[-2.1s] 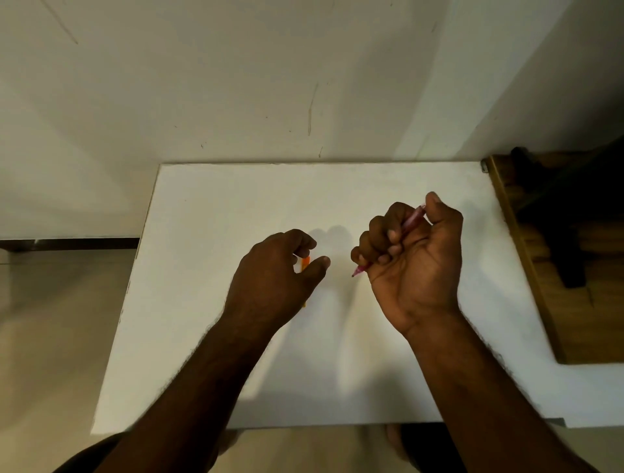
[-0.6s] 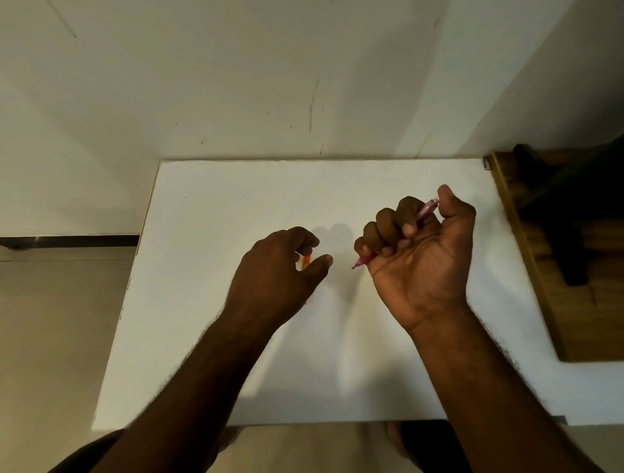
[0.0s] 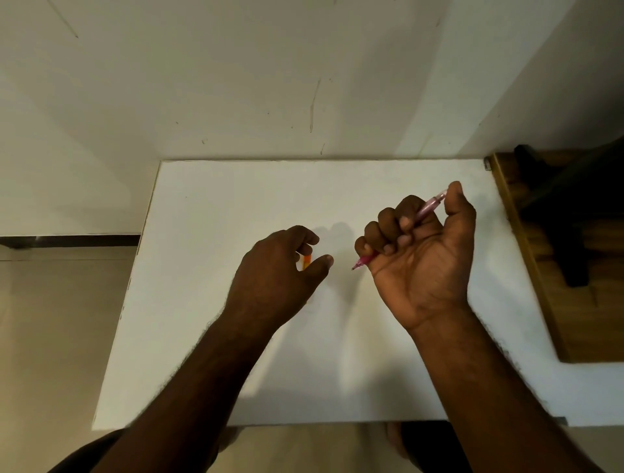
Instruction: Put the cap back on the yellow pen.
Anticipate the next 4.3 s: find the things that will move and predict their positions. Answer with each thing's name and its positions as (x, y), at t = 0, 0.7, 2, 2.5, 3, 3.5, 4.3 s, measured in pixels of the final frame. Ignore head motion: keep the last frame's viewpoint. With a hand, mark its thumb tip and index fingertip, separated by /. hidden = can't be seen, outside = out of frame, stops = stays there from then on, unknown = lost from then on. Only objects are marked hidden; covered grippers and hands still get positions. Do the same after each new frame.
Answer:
pink mechanical pencil: (401, 229) (391, 219) (401, 229) (402, 229) (403, 232) (402, 234) (400, 237)
left hand: (329, 254)/(316, 240) (330, 255)/(317, 240) (330, 256)/(317, 239) (323, 250)/(306, 224) stops
right hand: (440, 189)/(405, 232) (416, 186)/(373, 200) (439, 190)/(400, 226) (445, 191)/(409, 222) (451, 193)/(414, 227) (449, 193)/(411, 226) (445, 192)/(409, 231)

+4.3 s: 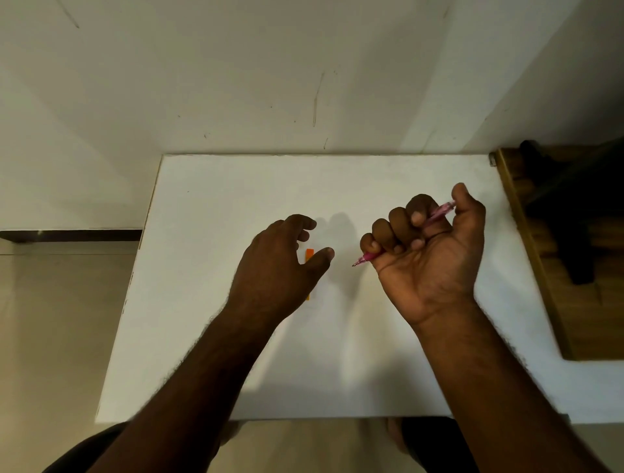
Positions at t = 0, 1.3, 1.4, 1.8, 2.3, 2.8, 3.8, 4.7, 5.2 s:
pink mechanical pencil: (405, 233) (405, 235) (406, 234) (406, 234) (404, 236) (407, 236) (406, 236) (415, 222) (374, 247)
left hand: (330, 248)/(312, 223) (330, 247)/(312, 223) (329, 249)/(311, 223) (330, 248)/(313, 224) (335, 260)/(314, 227) (341, 265)/(314, 225) (349, 267)/(319, 225) (305, 261)/(302, 240) (312, 276)/(314, 250)
right hand: (450, 188)/(414, 226) (452, 191)/(419, 227) (454, 190)/(419, 227) (455, 191)/(420, 228) (453, 195)/(420, 227) (453, 197)/(423, 227) (451, 198)/(423, 229) (435, 195)/(423, 192) (370, 216)/(382, 206)

